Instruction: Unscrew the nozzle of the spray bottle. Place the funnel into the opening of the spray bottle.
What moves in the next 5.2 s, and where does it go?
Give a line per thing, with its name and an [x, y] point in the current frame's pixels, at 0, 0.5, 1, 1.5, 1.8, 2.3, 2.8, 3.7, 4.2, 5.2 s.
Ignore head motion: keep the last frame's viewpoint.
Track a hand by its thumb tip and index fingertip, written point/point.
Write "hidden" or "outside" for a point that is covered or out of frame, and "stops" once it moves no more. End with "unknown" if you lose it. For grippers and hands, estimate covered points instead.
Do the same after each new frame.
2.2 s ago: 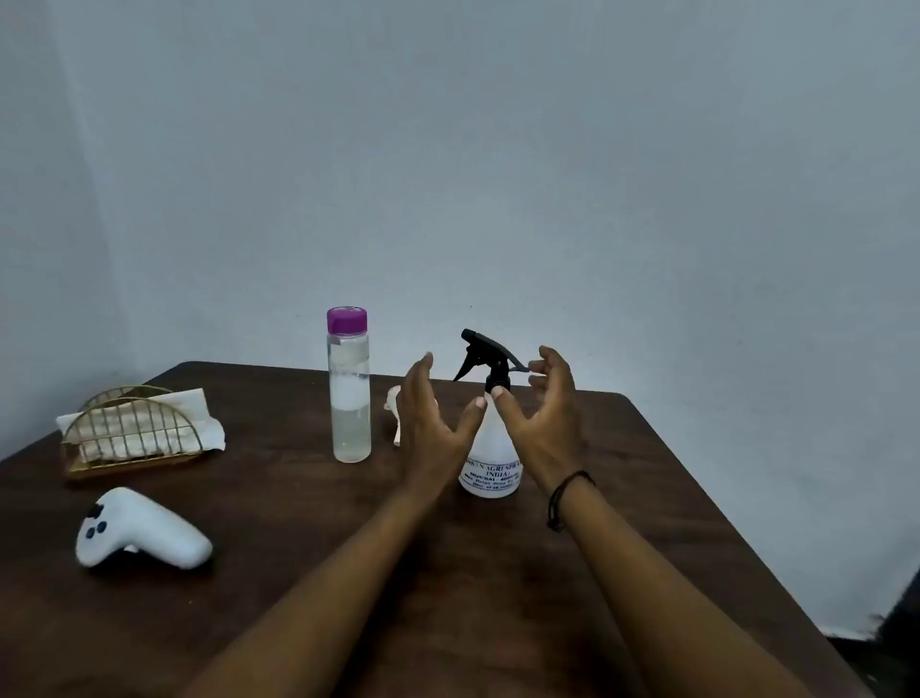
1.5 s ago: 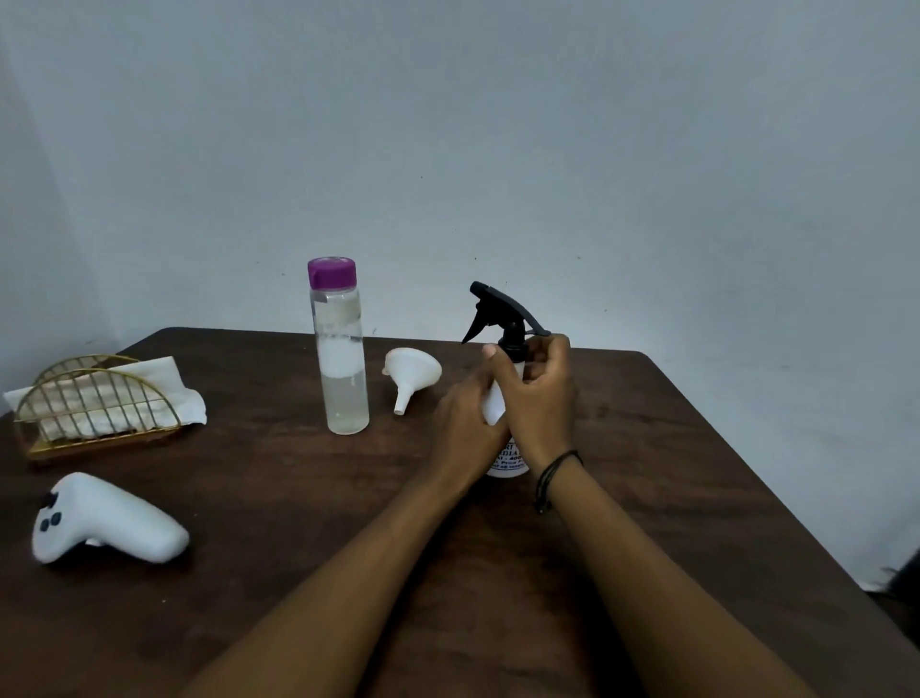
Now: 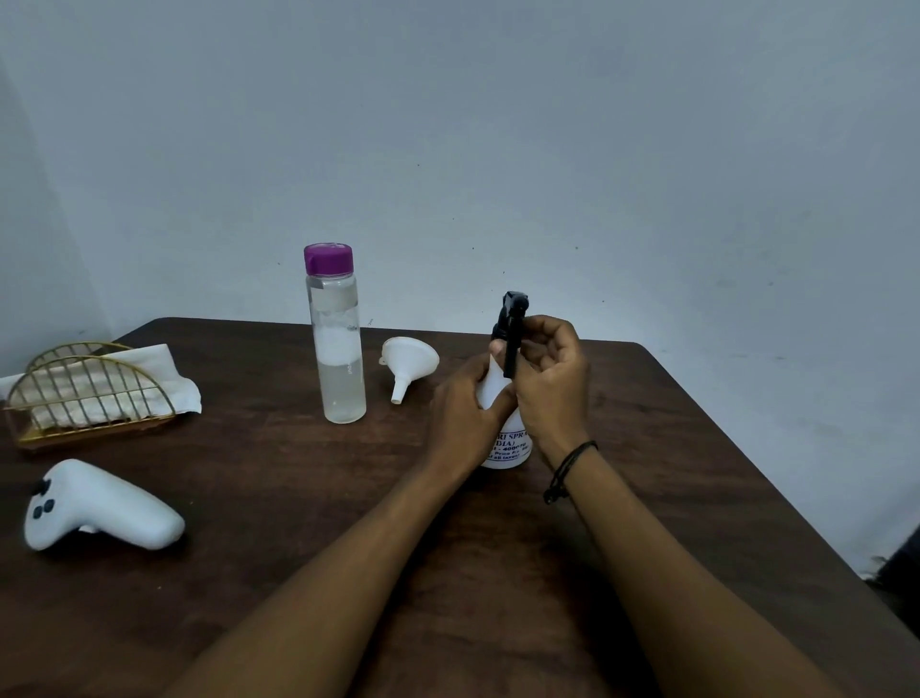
black spray nozzle with tube: [512, 317] [500, 307] [507, 295] [607, 218] [720, 187] [607, 284] [589, 405] [597, 408] stops
left hand: [516, 380]/[507, 370] [516, 377]/[504, 380] [523, 378]/[507, 372] [524, 382]/[509, 374] [523, 381]/[508, 378] [523, 382]/[510, 382] [521, 384]/[506, 383] [488, 353]/[476, 340] [340, 305]/[319, 304] [356, 342]/[301, 321]
right hand: [496, 345]/[519, 326] [496, 342]/[511, 325] [506, 332]/[519, 298] [577, 261]/[606, 228] [664, 227]/[719, 193] [613, 315]/[620, 298] [606, 408]/[614, 413] [545, 322]/[549, 312] [384, 356]/[386, 341] [378, 392]/[384, 378]

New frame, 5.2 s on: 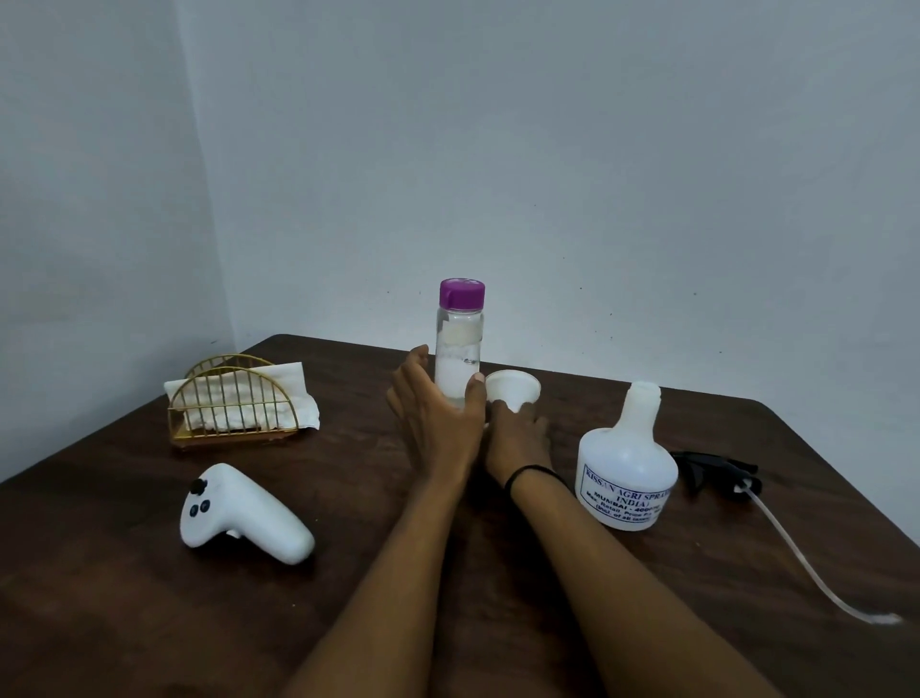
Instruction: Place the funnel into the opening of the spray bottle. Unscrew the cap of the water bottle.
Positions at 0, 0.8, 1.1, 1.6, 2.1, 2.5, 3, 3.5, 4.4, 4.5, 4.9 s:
white plastic funnel: [512, 390] [559, 285] [633, 260] [707, 322] [694, 329] [670, 344] [667, 356] [704, 358] stops
clear water bottle: [457, 361] [457, 361] [457, 361] [457, 361] [457, 361] [457, 361] [457, 361] [457, 361] [462, 380] [470, 389] [503, 418]
purple bottle cap: [461, 294] [461, 294] [461, 294] [461, 294] [461, 294] [461, 294] [461, 294] [461, 294] [465, 297] [472, 302] [501, 318]
left hand: [477, 377]/[425, 351] [478, 348]/[446, 333] [578, 361]/[564, 332] [640, 424]/[626, 356] [638, 434]/[611, 382] [639, 440]/[618, 394] [637, 441]/[618, 396] [582, 391]/[583, 376] [491, 373]/[452, 358] [501, 373]/[465, 362] [528, 389]/[499, 385]
right hand: [485, 427]/[490, 414] [559, 324]/[564, 315] [631, 300]/[653, 287] [682, 363]/[741, 321] [658, 368]/[723, 310] [641, 378]/[690, 317] [645, 387]/[704, 318] [660, 391]/[694, 354] [501, 456]/[506, 400] [504, 450]/[508, 396] [526, 421]/[519, 389]

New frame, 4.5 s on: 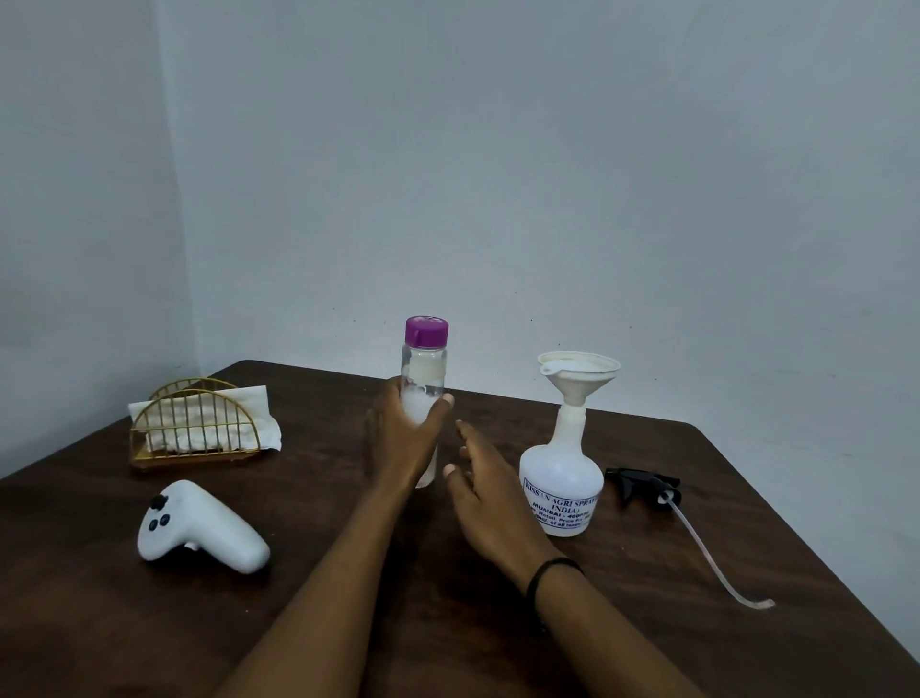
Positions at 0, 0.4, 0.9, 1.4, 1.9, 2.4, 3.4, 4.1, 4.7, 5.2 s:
clear water bottle: [421, 409] [448, 434] [466, 469] [484, 474] [484, 476] [488, 478] stops
purple bottle cap: [425, 331] [451, 345] [473, 368] [506, 378] [507, 379] [511, 381] [518, 377] [523, 379] stops
left hand: [450, 394]/[419, 385] [470, 408]/[449, 406] [487, 438]/[475, 407] [516, 460]/[496, 404] [521, 457]/[494, 400] [521, 458]/[499, 409] [526, 444]/[505, 426] [533, 460]/[505, 417] [522, 448]/[497, 414] [530, 458]/[494, 434]
right hand: [450, 464]/[456, 415] [468, 436]/[463, 408] [474, 413]/[509, 369] [477, 393]/[523, 358] [491, 386]/[528, 340] [481, 388]/[518, 346] [512, 388]/[534, 345] [495, 384]/[537, 334] [496, 390]/[539, 341] [505, 383]/[542, 345]

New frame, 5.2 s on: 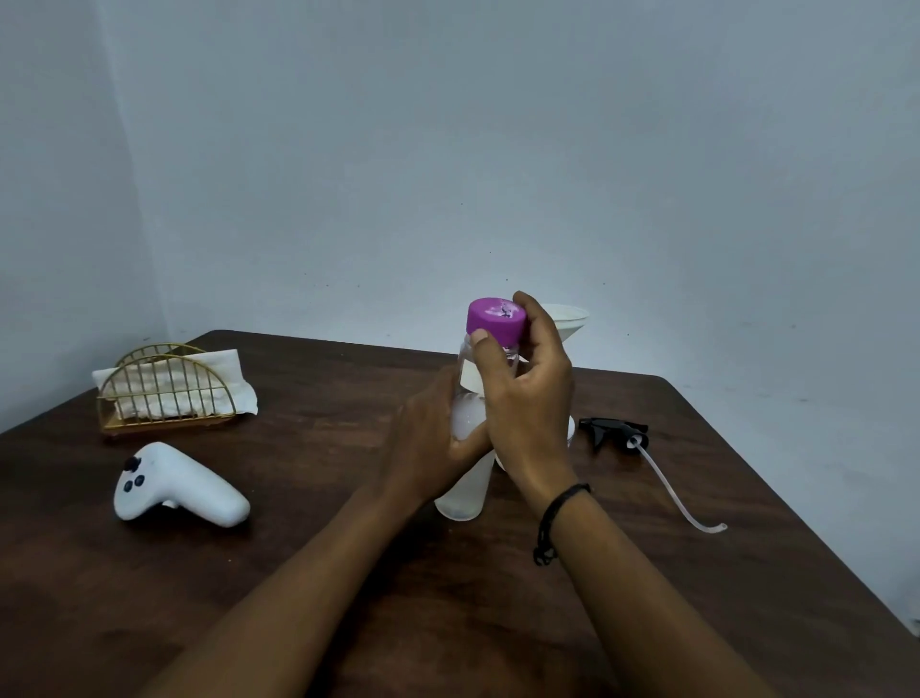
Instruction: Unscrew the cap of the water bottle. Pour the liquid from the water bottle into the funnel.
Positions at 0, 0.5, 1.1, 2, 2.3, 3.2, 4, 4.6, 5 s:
white plastic funnel: [566, 322] [566, 322] [566, 322] [566, 322] [566, 322] [566, 327] [508, 326] stops
clear water bottle: [469, 423] [475, 417] [475, 418] [484, 419] [505, 424] [627, 390] [582, 391] [567, 392] [579, 388]
purple bottle cap: [496, 319] [545, 295] [625, 427] [621, 474] stops
left hand: [501, 401]/[469, 386] [511, 405]/[481, 360] [507, 408]/[477, 389] [457, 383]/[484, 401] [477, 384]/[499, 403] [569, 352]/[541, 340] [499, 353]/[501, 365] [515, 347]/[509, 341] [509, 352]/[516, 366]
right hand: [475, 329]/[511, 293] [529, 299]/[564, 295] [615, 433]/[631, 435] [477, 409]/[493, 367] [491, 405]/[501, 362] [608, 355]/[642, 348] [558, 362]/[583, 347] [542, 363]/[563, 338] [548, 364]/[570, 338]

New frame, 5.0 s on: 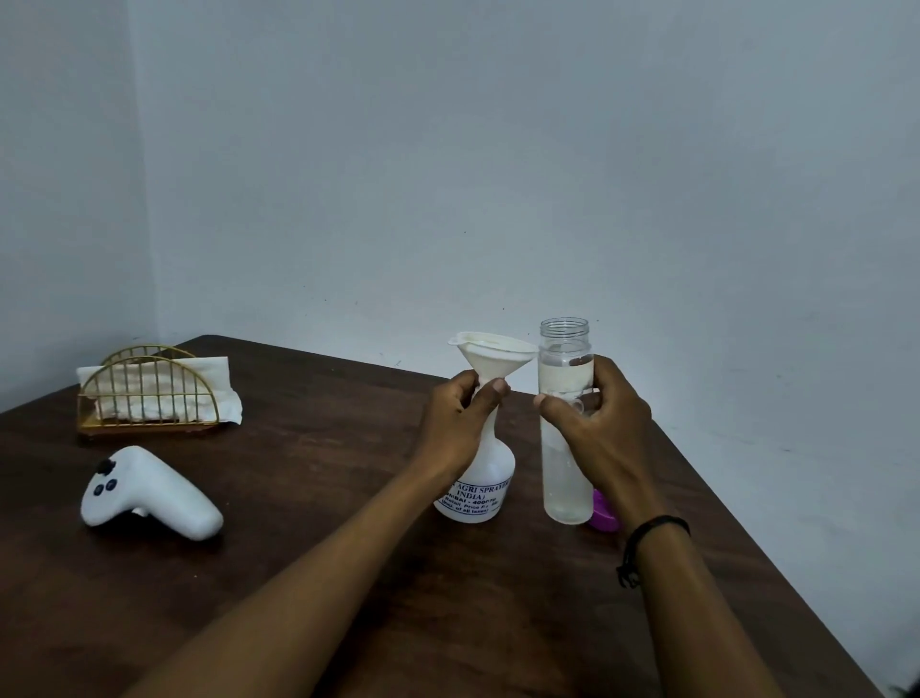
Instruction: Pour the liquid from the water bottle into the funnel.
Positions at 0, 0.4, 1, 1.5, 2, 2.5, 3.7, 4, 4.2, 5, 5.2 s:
clear water bottle: [566, 422] [574, 421] [565, 423] [567, 424] [604, 409] [624, 395] [629, 365] [630, 363] [629, 362] [627, 354] [626, 355]
left hand: [500, 380]/[505, 395] [500, 384]/[494, 411] [505, 375]/[440, 318] [501, 377]/[464, 321] [494, 383]/[456, 317] [494, 384]/[498, 362] stops
right hand: [538, 396]/[560, 372] [546, 398]/[563, 374] [536, 401]/[553, 376] [541, 402]/[556, 376] [567, 402]/[575, 373] [579, 397]/[583, 367] [595, 383]/[598, 353] [596, 383]/[600, 351] [597, 382]/[598, 350] [595, 376]/[579, 340] [595, 375]/[575, 338]

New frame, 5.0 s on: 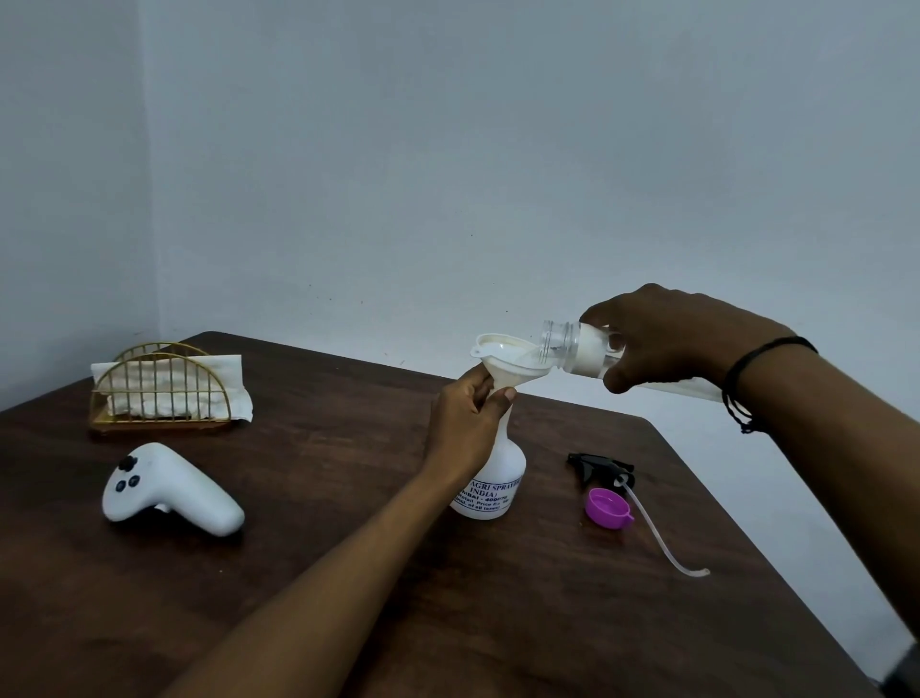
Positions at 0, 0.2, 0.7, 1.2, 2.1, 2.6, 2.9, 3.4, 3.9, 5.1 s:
clear water bottle: [640, 361] [639, 362] [637, 356] [636, 349] [637, 331] [645, 304] [636, 288] [637, 284] [640, 290] [618, 394]
right hand: [608, 382]/[594, 347] [608, 381]/[590, 345] [608, 377]/[581, 340] [610, 370]/[579, 333] [618, 352]/[592, 326] [606, 331]/[566, 293] [613, 316]/[561, 287] [621, 312]/[569, 287] [623, 321]/[575, 288] [588, 377]/[610, 350]

